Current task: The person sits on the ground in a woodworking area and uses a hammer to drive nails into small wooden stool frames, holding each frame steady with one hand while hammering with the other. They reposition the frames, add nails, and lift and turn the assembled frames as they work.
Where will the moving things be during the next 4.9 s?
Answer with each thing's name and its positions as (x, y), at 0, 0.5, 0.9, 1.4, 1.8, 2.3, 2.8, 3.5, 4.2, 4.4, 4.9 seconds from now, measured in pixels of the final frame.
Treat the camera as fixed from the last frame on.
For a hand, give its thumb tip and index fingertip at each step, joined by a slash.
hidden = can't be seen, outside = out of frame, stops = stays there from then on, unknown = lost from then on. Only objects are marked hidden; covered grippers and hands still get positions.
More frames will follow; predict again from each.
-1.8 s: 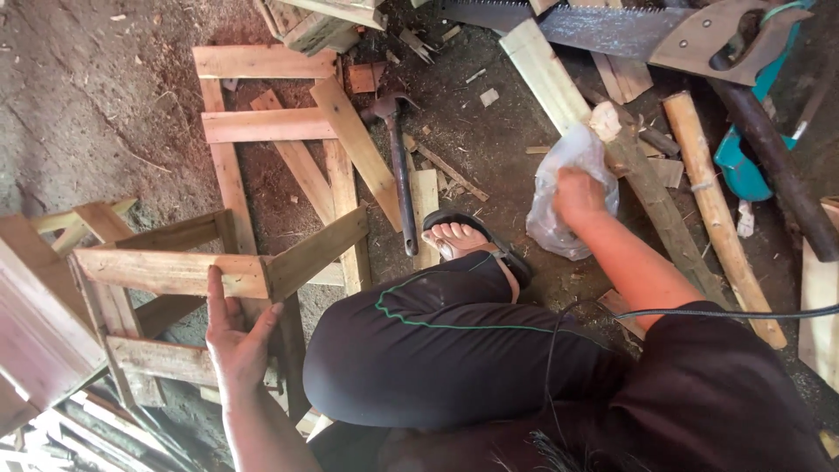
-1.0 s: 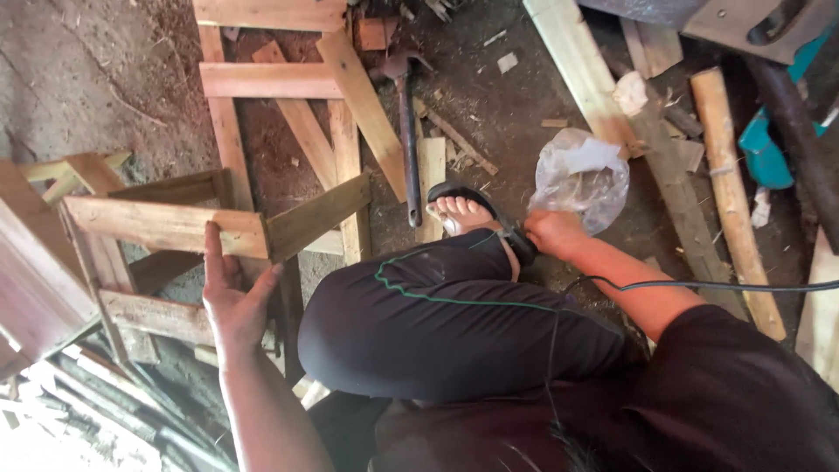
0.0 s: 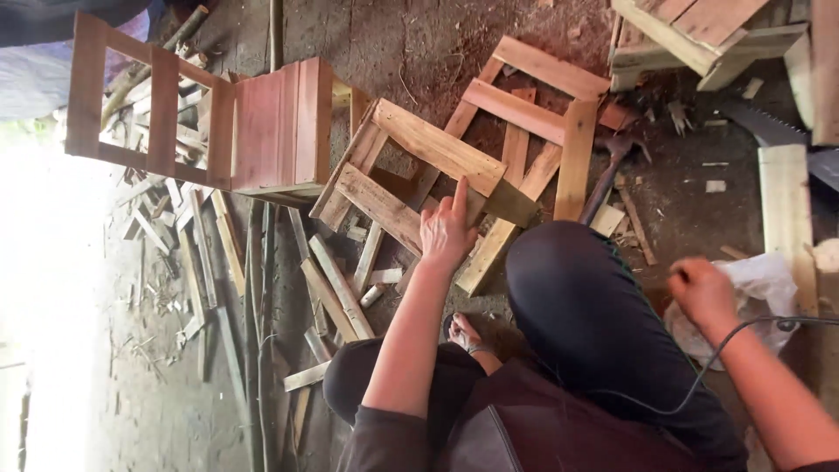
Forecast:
unfinished wooden chair frame: (465, 164) (477, 176) (477, 171) (482, 172) (491, 175) (494, 180) (488, 178) (488, 175) (488, 172) (481, 170) (477, 171)
small metal nail: hidden (670, 140) (509, 184) (501, 181) (495, 179) (496, 181) (472, 198) hidden hidden hidden hidden
left hand: (469, 233)/(459, 176) (481, 225)/(464, 167) (460, 206)/(450, 166) (471, 209)/(452, 165) (459, 207)/(444, 162) (465, 208)/(457, 168) (490, 227)/(479, 194) (489, 222)/(478, 203) (482, 214)/(478, 211) (481, 212)/(477, 210) (474, 211)/(477, 202)
right hand: (676, 276)/(676, 270) (679, 135)/(666, 138) (513, 186)/(511, 189) (501, 172)/(501, 170) (497, 179)/(497, 175) (497, 182)/(496, 179) (478, 199)/(479, 199) (476, 202)/(479, 203) (480, 202)/(479, 203) (483, 204)/(480, 202) (495, 201)/(469, 196)

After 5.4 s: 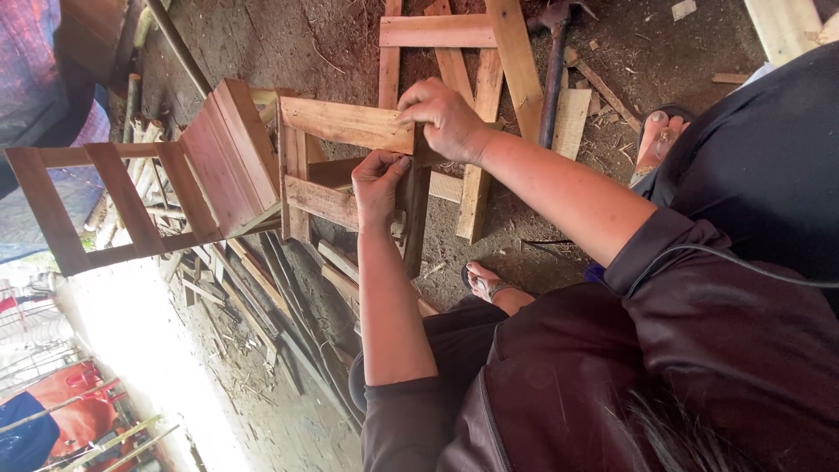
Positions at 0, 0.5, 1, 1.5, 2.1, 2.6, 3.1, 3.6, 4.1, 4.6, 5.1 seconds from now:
unfinished wooden chair frame: (393, 121) (398, 122) (403, 121) (405, 120) (403, 120) (376, 117) (390, 96) (379, 113) (354, 156) (346, 172) (338, 181)
claw hammer: (552, 72) (552, 72) (552, 72) (552, 72) (552, 72) (552, 72) (557, 65) (538, 34) (443, 184) (436, 189) (414, 189)
left hand: (406, 162)/(400, 160) (406, 163)/(400, 164) (411, 160)/(403, 165) (410, 160)/(402, 165) (409, 160)/(402, 165) (406, 160)/(400, 164) (423, 151)/(417, 154) (424, 158)/(417, 162) (415, 176)/(411, 171) (406, 177)/(406, 163) (406, 184)/(402, 163)
right hand: (431, 120)/(399, 131) (448, 115)/(419, 122) (426, 177)/(416, 169) (430, 170)/(415, 159) (441, 162)/(422, 149) (623, 91)/(616, 93) (544, 95)/(557, 99) (547, 92)/(566, 83) (515, 205)/(478, 167) (509, 207)/(471, 174) (494, 214)/(456, 171)

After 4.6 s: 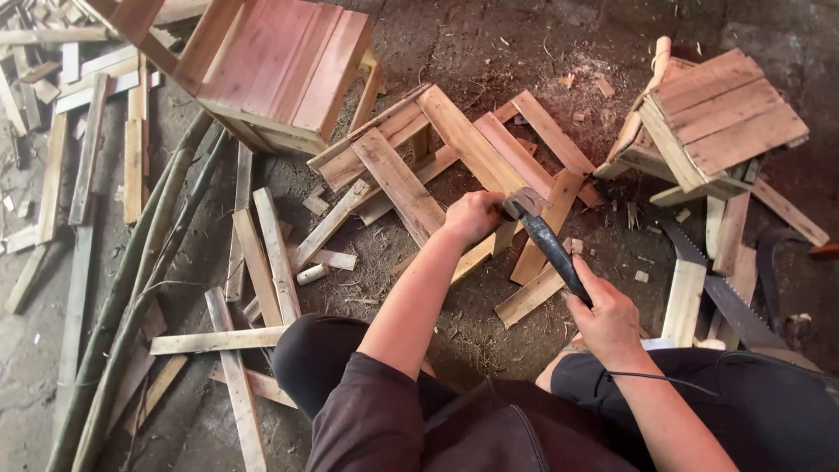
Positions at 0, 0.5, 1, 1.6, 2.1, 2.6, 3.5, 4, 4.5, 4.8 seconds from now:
unfinished wooden chair frame: (461, 170) (453, 169) (450, 169) (453, 168) (457, 166) (451, 168) (448, 166) stops
claw hammer: (551, 245) (554, 233) (552, 236) (551, 235) (560, 230) (560, 227) (557, 216) (545, 234) (534, 237) (528, 242)
left hand: (498, 217)/(506, 209) (500, 220)/(509, 207) (503, 221)/(499, 218) (503, 221)/(502, 215) (492, 220)/(483, 207) (494, 228)/(484, 205) (493, 227)/(482, 209) (491, 227)/(482, 196) (488, 229)/(479, 212) (484, 229)/(480, 212)
right hand: (568, 297)/(573, 258) (575, 293)/(581, 249) (575, 294)/(582, 252) (576, 288)/(583, 246) (569, 289)/(580, 247) (569, 286)/(581, 247) (577, 272)/(583, 234) (573, 287)/(575, 245) (570, 281)/(560, 245) (569, 279)/(557, 250)

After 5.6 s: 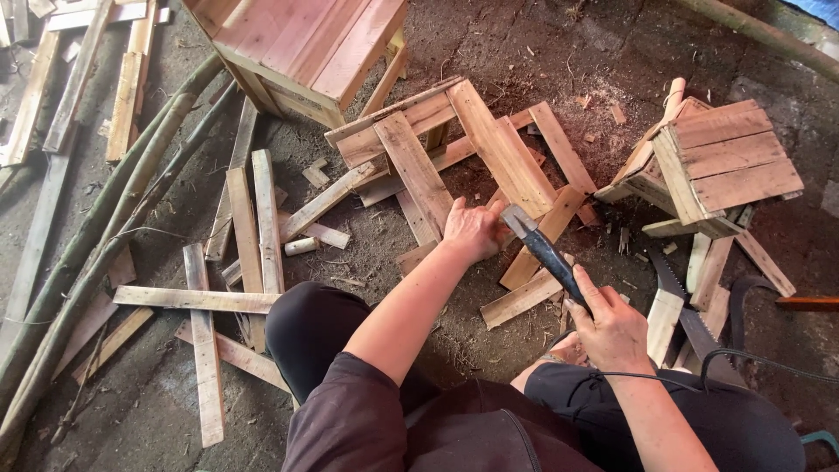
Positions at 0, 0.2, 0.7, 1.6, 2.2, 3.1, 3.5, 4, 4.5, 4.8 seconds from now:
unfinished wooden chair frame: (468, 164) (466, 163) (467, 165) (480, 172) (487, 173) (486, 173) (493, 175) stops
claw hammer: (547, 254) (545, 253) (541, 267) (579, 257) (591, 253) (579, 265) (572, 265) (566, 262) stops
right hand: (568, 304)/(574, 269) (574, 299)/(574, 269) (578, 297)/(569, 274) (577, 297)/(588, 266) (577, 305)/(596, 271) (575, 309)/(590, 278) (573, 306)/(582, 273) (567, 302)/(574, 268) stops

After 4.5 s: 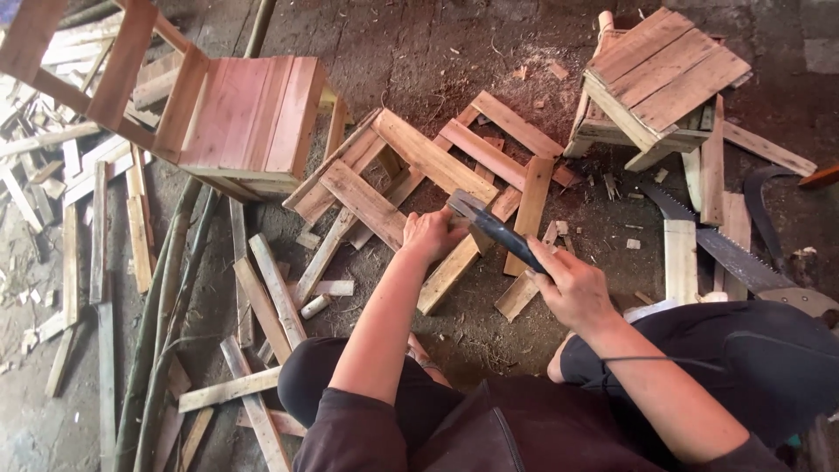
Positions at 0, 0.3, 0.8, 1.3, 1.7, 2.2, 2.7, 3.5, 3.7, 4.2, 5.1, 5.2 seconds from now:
unfinished wooden chair frame: (433, 181) (433, 183) (433, 181) (435, 180) (437, 179) (426, 201) (443, 201) (412, 165) (403, 160) (389, 174) (417, 187) (422, 178)
claw hammer: (505, 236) (508, 237) (504, 230) (514, 223) (503, 232) (543, 201) (592, 251) (580, 266) stops
left hand: (466, 232)/(453, 226) (465, 233)/(455, 217) (465, 233)/(451, 224) (465, 229)/(453, 217) (465, 224)/(449, 220) (468, 211)/(451, 201) (407, 174)/(408, 183) (291, 287)/(294, 276) (302, 293)/(311, 279) (325, 279)/(340, 277) (354, 277)/(346, 267) (357, 274)/(349, 264)
right hand: (534, 270)/(527, 238) (536, 273)/(531, 239) (531, 269)/(530, 235) (528, 265)/(533, 228) (526, 266)/(524, 232) (553, 254)/(562, 216) (583, 255)/(585, 257) (562, 133)/(561, 119) (530, 93)/(552, 43) (451, 114)/(452, 112) (480, 133)/(473, 115) (488, 134)/(485, 119)

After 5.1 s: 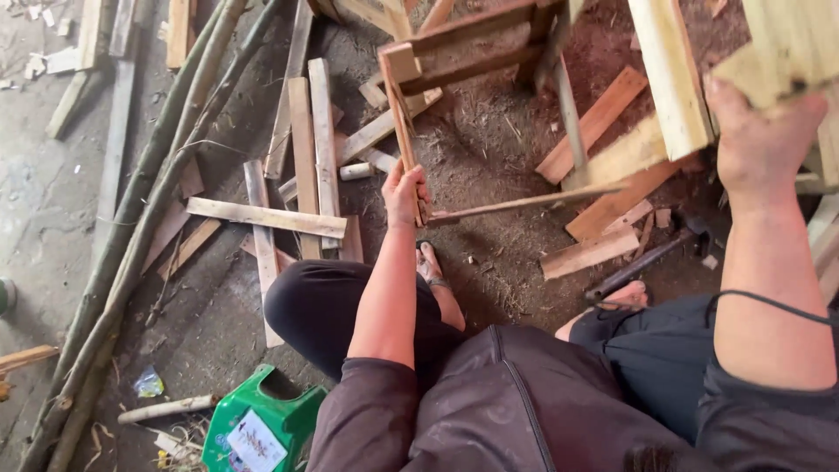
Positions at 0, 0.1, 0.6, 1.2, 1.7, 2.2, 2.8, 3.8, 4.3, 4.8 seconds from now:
unfinished wooden chair frame: (557, 105) (570, 97) (573, 87) (578, 114) (568, 113) (581, 114) (575, 112) (577, 80) (564, 67) (570, 69)
left hand: (416, 170)/(410, 153) (422, 169)/(415, 150) (446, 175)/(425, 161) (438, 183)/(435, 175) (434, 170)/(422, 172) (397, 180)/(412, 183) (490, 194)/(482, 198) (422, 146)/(413, 127) (438, 143)/(431, 113) (441, 137)/(437, 124)
right hand: (723, 83)/(737, 52) (726, 90)/(743, 66) (785, 84)/(782, 41) (784, 108)/(758, 121) (773, 115)/(754, 104) (755, 163)/(720, 145) (633, 147)/(641, 144) (607, 154)/(636, 139) (619, 139)/(649, 115) (631, 134)/(644, 128)

